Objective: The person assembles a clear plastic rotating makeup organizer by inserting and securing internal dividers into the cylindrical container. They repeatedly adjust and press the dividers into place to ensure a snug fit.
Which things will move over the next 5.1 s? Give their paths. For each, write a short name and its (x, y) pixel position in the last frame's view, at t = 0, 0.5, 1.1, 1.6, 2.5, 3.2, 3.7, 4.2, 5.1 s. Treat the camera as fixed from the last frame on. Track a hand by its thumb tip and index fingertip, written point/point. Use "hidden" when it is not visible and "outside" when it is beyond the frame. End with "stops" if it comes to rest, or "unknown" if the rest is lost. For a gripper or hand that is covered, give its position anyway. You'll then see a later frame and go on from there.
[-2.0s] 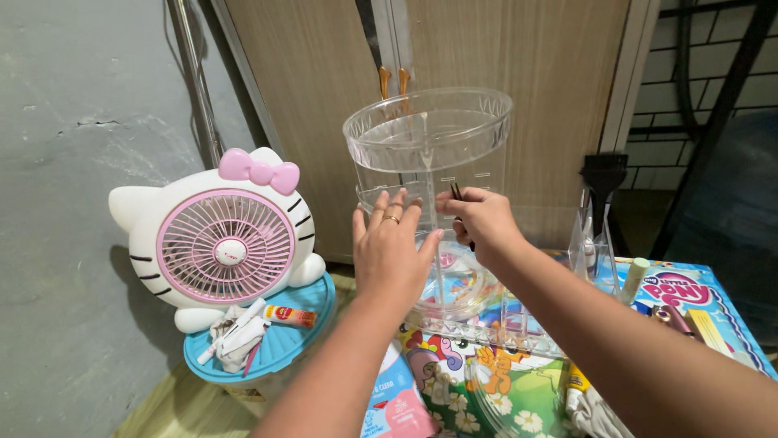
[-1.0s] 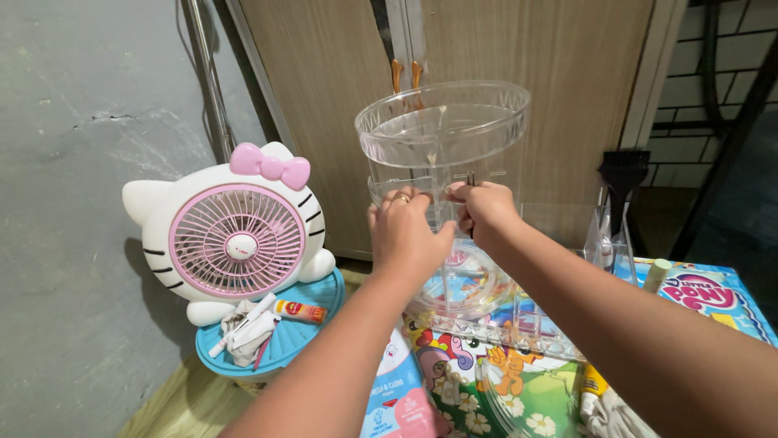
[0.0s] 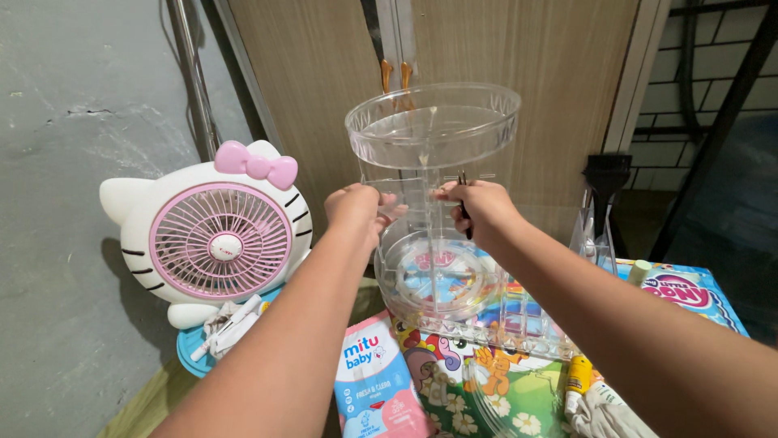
clear rotating makeup organizer: (434, 198) (431, 196) (430, 198) (433, 194) (431, 197) (426, 221) stops
black tweezers: (466, 206) (460, 192) (454, 182) (452, 181) (458, 199) (549, 324) (550, 363) (543, 373) (524, 301)
clear plastic divider shelf: (391, 192) (388, 188) (394, 193) (394, 194) (390, 194) (399, 210) stops
left hand: (380, 199)/(374, 190) (427, 211)/(388, 177) (448, 221)/(416, 197) (445, 224)/(416, 198) (441, 227)/(412, 199) (419, 286)/(413, 255) (423, 391)/(434, 380) (439, 388)/(436, 385) (450, 272)/(447, 259)
right hand: (448, 187)/(444, 190) (446, 181)/(444, 182) (443, 193)/(441, 184) (442, 188)/(442, 183) (446, 214)/(441, 201) (525, 297)/(520, 289) (525, 337)/(516, 330) (515, 343)/(508, 343) (501, 277)/(498, 277)

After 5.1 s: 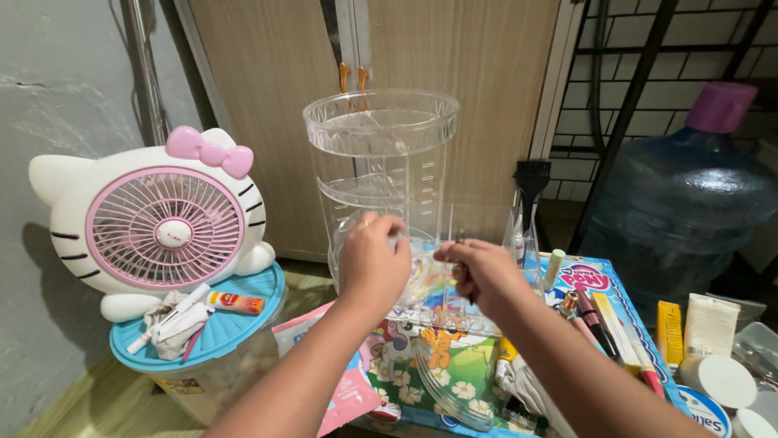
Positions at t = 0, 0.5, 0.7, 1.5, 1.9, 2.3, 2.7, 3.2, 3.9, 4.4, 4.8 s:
clear rotating makeup organizer: (384, 195) (390, 187) (388, 181) (388, 178) (389, 177) (388, 181) (389, 183) (388, 194) (383, 203) (383, 211) (386, 210)
black tweezers: (466, 270) (452, 218) (440, 205) (426, 191) (425, 199) (427, 202) (427, 205) hidden hidden hidden hidden
clear plastic divider shelf: (360, 191) (361, 187) (361, 183) (363, 184) (363, 184) (361, 188) (361, 187) (352, 186) (344, 179) stops
clear plastic divider shelf: (455, 380) (455, 380) (455, 380) (455, 380) (455, 380) (455, 380) (455, 380) (455, 380) (451, 380) (450, 379) (474, 315)
left hand: (405, 243)/(402, 232) (421, 209)/(390, 175) (412, 208)/(394, 187) (410, 209)/(395, 189) (408, 212)/(392, 188) (411, 213)/(394, 190) (412, 213)/(393, 188) (392, 240)/(373, 179) (359, 260)/(355, 194) (365, 287)/(346, 220) (379, 287)/(366, 238)
right hand: (447, 250)/(445, 251) (433, 204)/(434, 201) (421, 197)/(422, 195) (413, 202)/(410, 193) (417, 202)/(413, 196) (415, 208)/(410, 201) (417, 213)/(410, 202) (442, 294)/(440, 298) (447, 398)/(457, 391) (465, 412)/(467, 411) (485, 351)/(487, 352)

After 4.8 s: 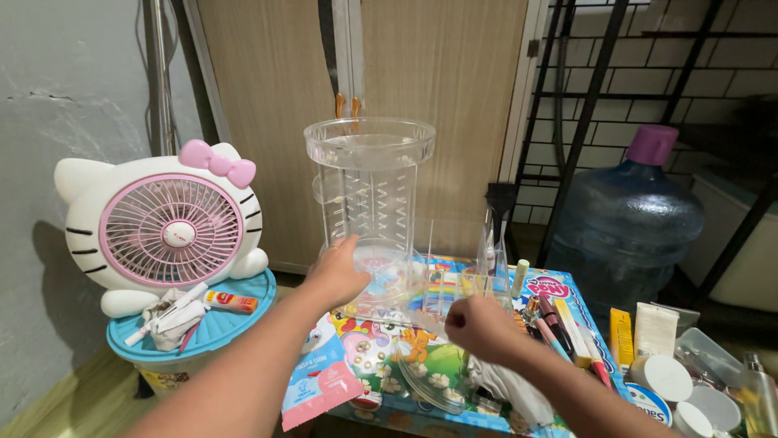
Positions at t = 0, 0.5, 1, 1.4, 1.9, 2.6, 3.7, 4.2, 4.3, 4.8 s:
black tweezers: hidden (415, 265) (431, 227) (420, 225) stops
clear plastic divider shelf: (445, 310) (385, 266) (353, 225) (352, 218) stops
left hand: (363, 276)/(352, 234) (346, 228)/(355, 248) (351, 223)/(352, 224) (350, 212)/(353, 216) stops
right hand: (452, 329)/(453, 331) (416, 267)/(410, 262) (419, 230)/(420, 213) (405, 239)/(402, 232) (399, 230)/(399, 233) stops

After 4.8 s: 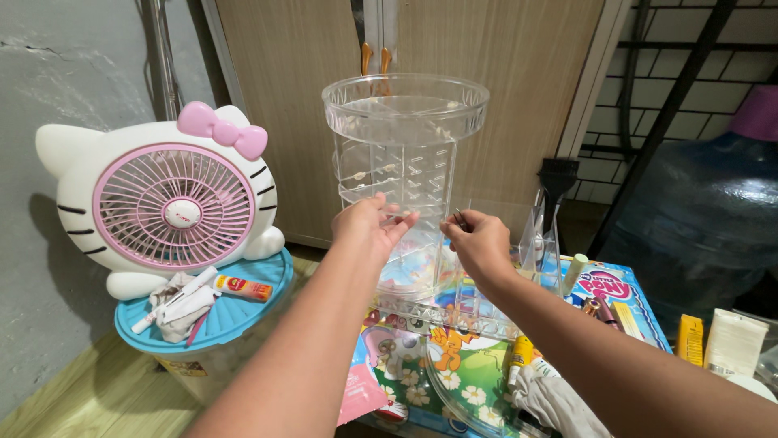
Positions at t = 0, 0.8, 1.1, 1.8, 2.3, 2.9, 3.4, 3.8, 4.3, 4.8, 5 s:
black tweezers: (462, 223) (457, 225) (459, 225) (450, 222) (452, 221) (450, 217) (448, 218) (437, 213) (441, 205) stops
left hand: (381, 196)/(383, 198) (372, 197)/(376, 197) (375, 199)/(378, 197) (372, 196)/(375, 198) (372, 199)/(375, 198) (373, 199)/(374, 200) (372, 194)/(379, 195) (369, 196)/(374, 198) (372, 191)/(378, 192) (373, 197)/(335, 188) (374, 200)/(341, 187)
right hand: (444, 225)/(447, 231) (441, 228)/(444, 233) (440, 227)/(444, 232) (434, 229)/(440, 226) (435, 229)/(440, 222) (435, 228)/(440, 226) (434, 228)/(442, 229) (422, 227)/(422, 185) (427, 223)/(422, 188) stops

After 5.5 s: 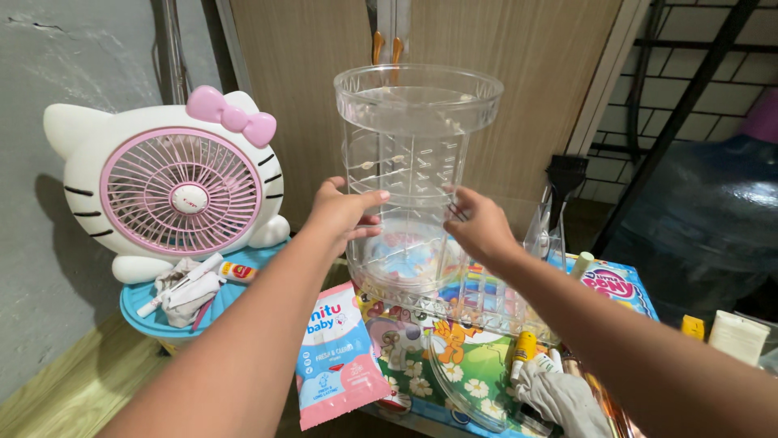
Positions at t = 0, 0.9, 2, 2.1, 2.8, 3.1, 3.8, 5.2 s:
black tweezers: (458, 213) (414, 345) (513, 310) (517, 312) (532, 323) (534, 322) (547, 339) (537, 332)
left hand: (384, 197)/(344, 182) (384, 368)/(375, 333) (384, 375)/(373, 336) (375, 364)/(371, 336) (389, 375)/(383, 339) (379, 353)/(384, 338) (401, 348)/(410, 344) (432, 283)/(436, 277)
right hand: (451, 224)/(448, 192) (416, 354)/(408, 346) (494, 291)/(492, 303) (498, 290)/(495, 300) (511, 298)/(509, 308) (511, 298)/(513, 313) (528, 318)/(529, 325) (519, 306)/(520, 322)

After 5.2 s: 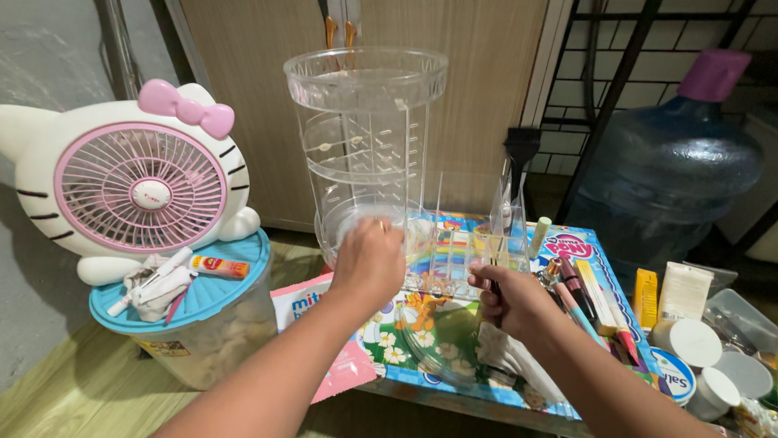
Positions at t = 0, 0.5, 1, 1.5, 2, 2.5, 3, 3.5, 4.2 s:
black tweezers: (495, 290) (483, 255) (454, 239) (405, 177) (409, 171) (394, 158) (393, 163) (396, 172) (395, 177)
clear plastic divider shelf: (356, 167) (344, 163) (332, 167) stops
left hand: (392, 252)/(396, 247) (383, 213)/(368, 154) (385, 207)/(353, 159) (391, 210)/(357, 161) (393, 210)/(358, 162) (398, 208)/(357, 158) (399, 223)/(362, 159) (388, 232)/(362, 158) (384, 235)/(361, 161)
right hand: (477, 268)/(479, 282) (466, 237)/(468, 245) (434, 220)/(427, 226) (386, 176)/(383, 174) (391, 167)/(387, 166) (380, 168)/(378, 165) (383, 173)/(384, 171) (372, 181)/(378, 171) (372, 181)/(383, 178)

